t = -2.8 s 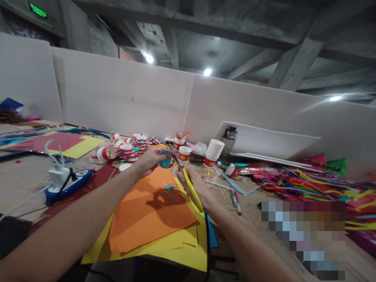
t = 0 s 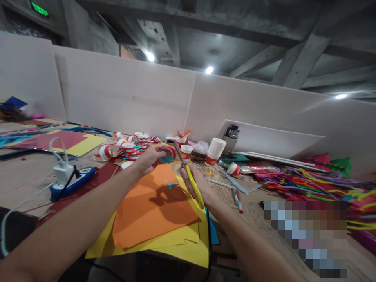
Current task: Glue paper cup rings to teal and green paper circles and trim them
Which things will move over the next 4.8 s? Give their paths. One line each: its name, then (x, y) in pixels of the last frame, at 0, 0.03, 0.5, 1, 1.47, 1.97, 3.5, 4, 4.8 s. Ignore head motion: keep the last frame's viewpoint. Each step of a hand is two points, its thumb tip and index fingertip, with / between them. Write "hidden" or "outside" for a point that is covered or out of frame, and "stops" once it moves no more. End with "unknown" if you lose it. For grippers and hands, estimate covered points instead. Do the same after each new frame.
yellow-handled scissors: (186, 167) (186, 167) (187, 167) (191, 164) (201, 161) (201, 160) (187, 169) stops
paper cup ring with teal paper circle: (167, 155) (167, 154) (167, 155) (169, 156) (173, 163) (176, 171) (169, 157) stops
left hand: (172, 154)/(173, 151) (172, 154)/(173, 150) (174, 154)/(174, 151) (174, 156)/(173, 152) (177, 164)/(177, 161) (179, 173)/(181, 169) (175, 157)/(175, 154) stops
right hand: (180, 171)/(182, 174) (180, 171)/(182, 174) (180, 170)/(181, 171) (183, 167)/(184, 165) (189, 163)/(192, 158) (189, 163)/(193, 158) (179, 173)/(184, 176) unknown

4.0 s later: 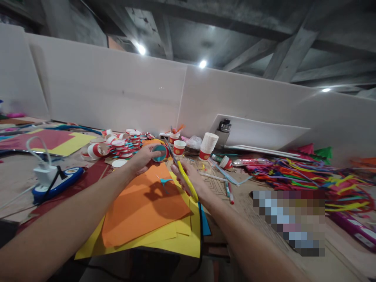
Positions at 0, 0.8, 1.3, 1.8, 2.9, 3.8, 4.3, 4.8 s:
yellow-handled scissors: (178, 164) (178, 164) (180, 162) (182, 160) (181, 162) (188, 156) (183, 160) (181, 162)
paper cup ring with teal paper circle: (160, 153) (159, 154) (159, 152) (159, 151) (159, 151) (173, 160) (162, 150) (164, 144)
left hand: (166, 153)/(167, 151) (166, 153)/(166, 152) (165, 153)/(166, 150) (165, 151)/(165, 147) (165, 154)/(165, 149) (170, 155)/(177, 154) (159, 140)/(168, 144) (159, 143)/(166, 139)

